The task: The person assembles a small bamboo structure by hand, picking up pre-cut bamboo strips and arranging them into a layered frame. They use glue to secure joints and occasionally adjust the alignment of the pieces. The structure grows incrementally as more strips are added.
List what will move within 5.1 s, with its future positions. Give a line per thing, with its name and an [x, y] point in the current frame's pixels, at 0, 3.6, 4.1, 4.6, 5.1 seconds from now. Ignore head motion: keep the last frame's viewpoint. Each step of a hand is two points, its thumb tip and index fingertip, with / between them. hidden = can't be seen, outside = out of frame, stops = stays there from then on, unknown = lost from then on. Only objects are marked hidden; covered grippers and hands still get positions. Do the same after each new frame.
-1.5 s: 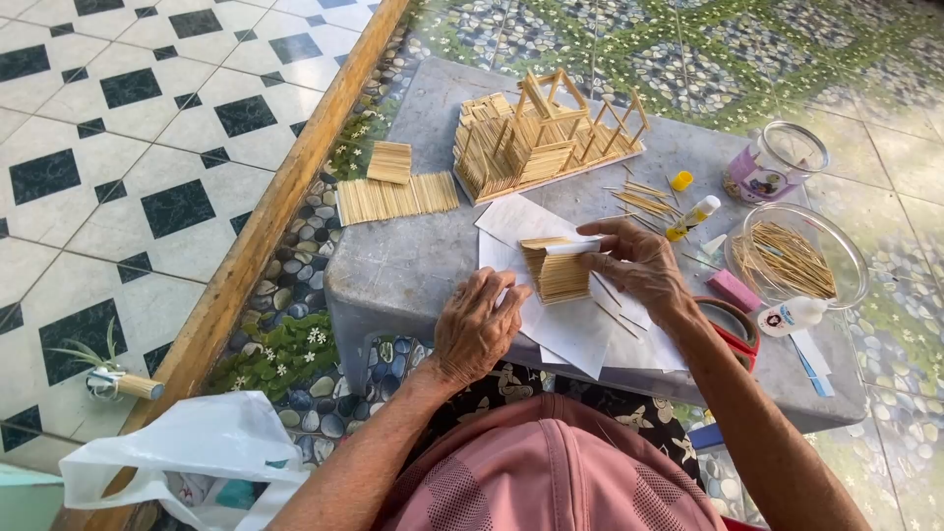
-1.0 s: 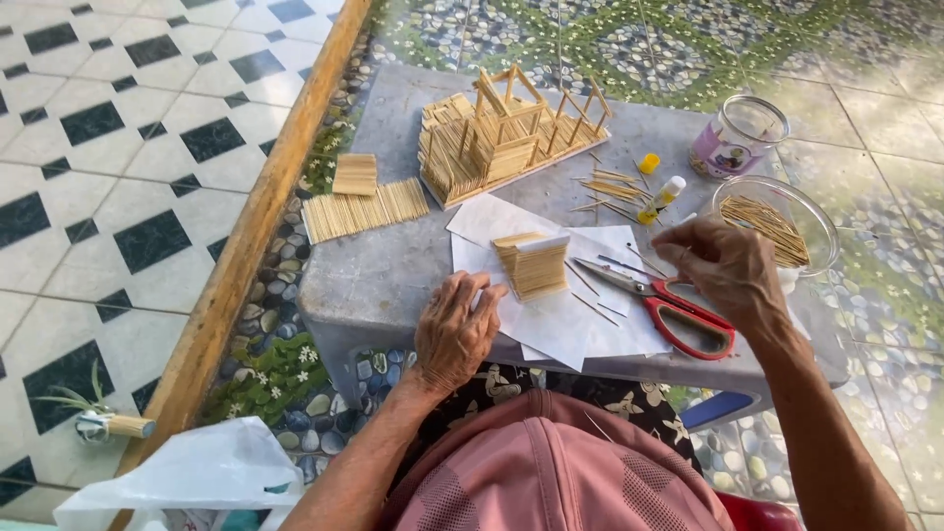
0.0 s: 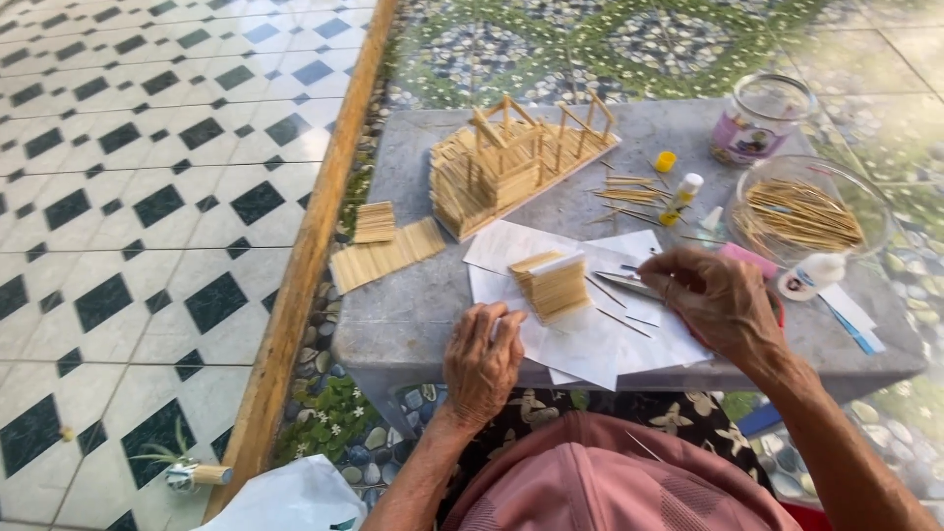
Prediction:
left hand: [514, 326]/[519, 312] [403, 207]/[393, 198] [428, 96]/[430, 102] [430, 104]/[438, 110] [424, 110]/[436, 120]

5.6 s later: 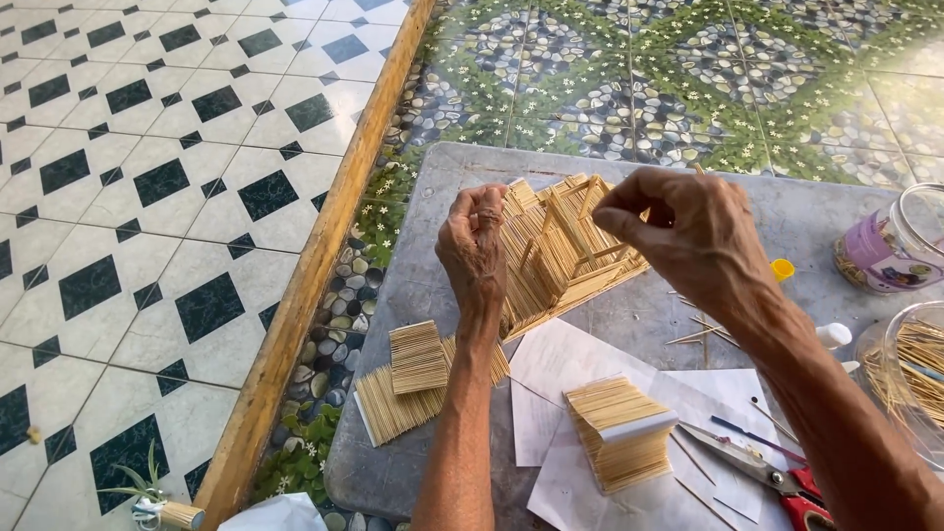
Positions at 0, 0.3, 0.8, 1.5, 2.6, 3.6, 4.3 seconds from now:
right hand: [604, 218]/[607, 223] [575, 205]/[592, 213] [557, 211]/[587, 227] [561, 209]/[587, 226] [691, 431]/[688, 425] [677, 433]/[682, 427] [663, 440]/[673, 441]

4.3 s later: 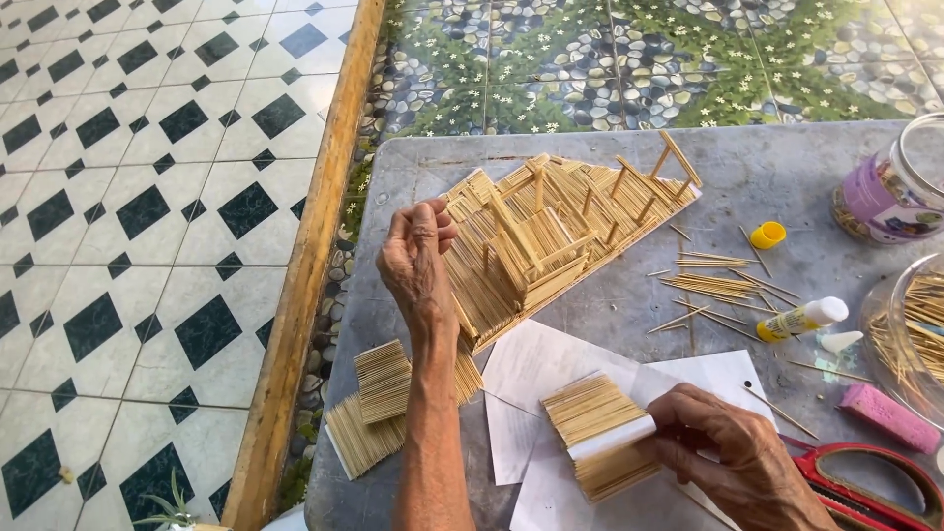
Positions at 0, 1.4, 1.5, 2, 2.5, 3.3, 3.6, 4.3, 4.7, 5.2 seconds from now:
folded bamboo roof with white ridge: [605, 435] [535, 214] stops
left hand: [421, 207]/[444, 208] [406, 218]/[430, 213] [406, 218]/[431, 214] [408, 217]/[434, 215] [409, 217]/[435, 217] [409, 217]/[434, 215] [408, 218]/[434, 215] [407, 219]/[432, 213] [408, 219]/[434, 216] [353, 285]/[361, 249]
right hand: [645, 447]/[656, 446] [593, 195]/[600, 178] [592, 195]/[594, 177] [588, 194]/[595, 186] [584, 189]/[591, 187] [577, 195]/[586, 189] [578, 198]/[589, 190] [581, 198]/[593, 190] [597, 205]/[601, 181] outside

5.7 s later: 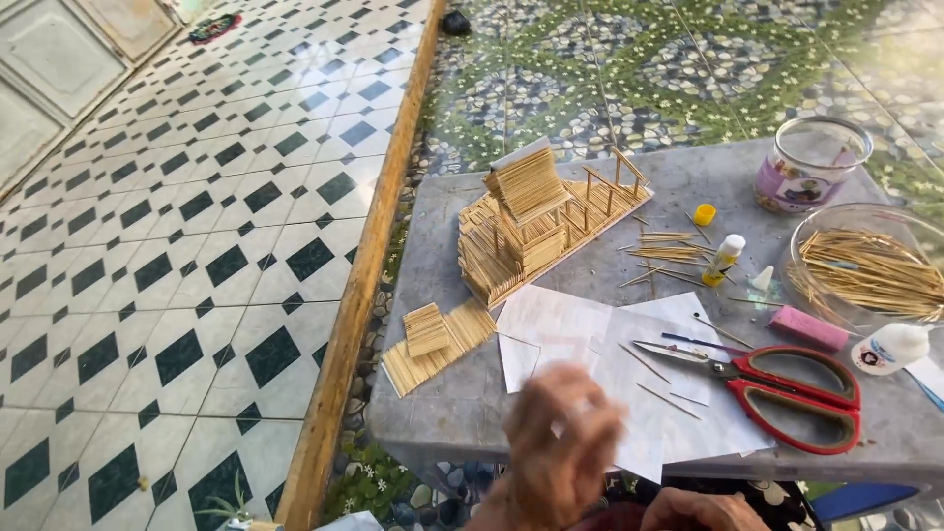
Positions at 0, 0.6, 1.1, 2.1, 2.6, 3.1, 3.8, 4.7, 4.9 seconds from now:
left hand: [613, 422]/[608, 413] outside outside [518, 445]/[509, 413] [514, 439]/[509, 409] [515, 434]/[512, 410] [519, 427]/[514, 405] [497, 422]/[497, 390] [471, 404]/[476, 375]
right hand: [652, 526]/outside outside [678, 511]/[669, 485] outside unknown

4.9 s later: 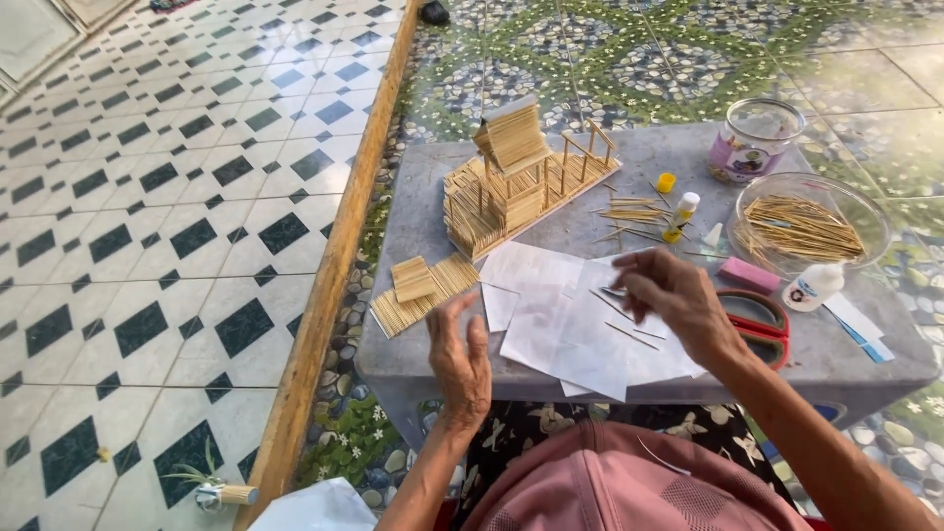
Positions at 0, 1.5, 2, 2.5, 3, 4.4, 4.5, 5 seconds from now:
red-handled scissors: [726, 317] [726, 317] [726, 317] [708, 318] [750, 341] [765, 319] stops
left hand: [471, 315]/[474, 294] [432, 166]/[437, 174] [438, 162]/[439, 161] [594, 390]/[596, 351] [601, 388]/[595, 368] [614, 366]/[619, 371] [613, 366]/[617, 371] [620, 366]/[608, 374]
right hand: [629, 284]/[618, 270] [554, 188]/[556, 166] [689, 284]/[686, 278] [745, 337]/[750, 302] [791, 379]/[790, 353] [637, 303]/[649, 303] [634, 302]/[646, 303] [647, 327]/[658, 328]

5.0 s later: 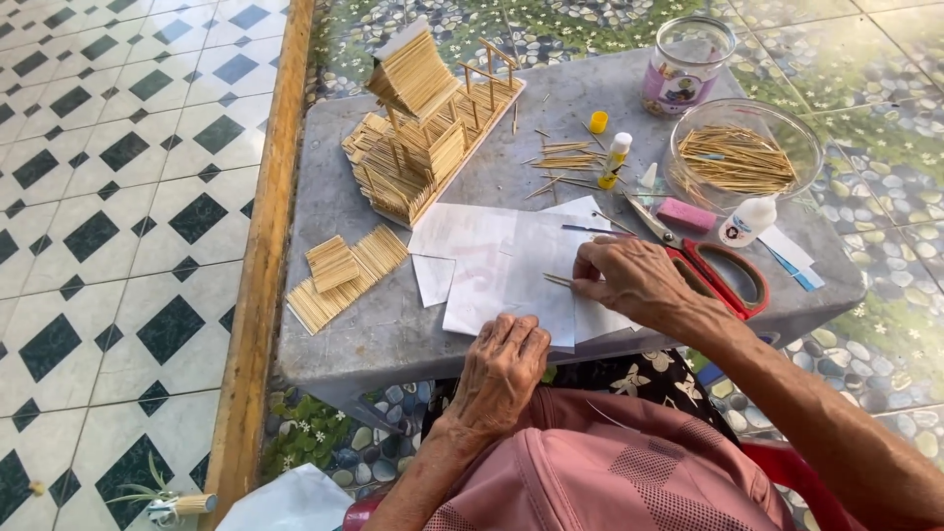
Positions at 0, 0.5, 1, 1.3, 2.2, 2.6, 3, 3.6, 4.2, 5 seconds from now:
yellow and white glue stick: [614, 161] [614, 161] [614, 161] [612, 164] [651, 121] [653, 119] stops
small white conical glue cap: [647, 176] [647, 176] [647, 176] [647, 176] [647, 176] [647, 176] [643, 177] [732, 173] [766, 196] [767, 199]
right hand: [579, 285]/[590, 284] [590, 255]/[590, 260] [579, 123]/[577, 130] [625, 160]/[629, 118] [657, 126]/[670, 110] [653, 129]/[665, 105] [652, 149]/[666, 157] [752, 162]/[755, 158] [807, 177]/[803, 185] [776, 213]/[777, 166]

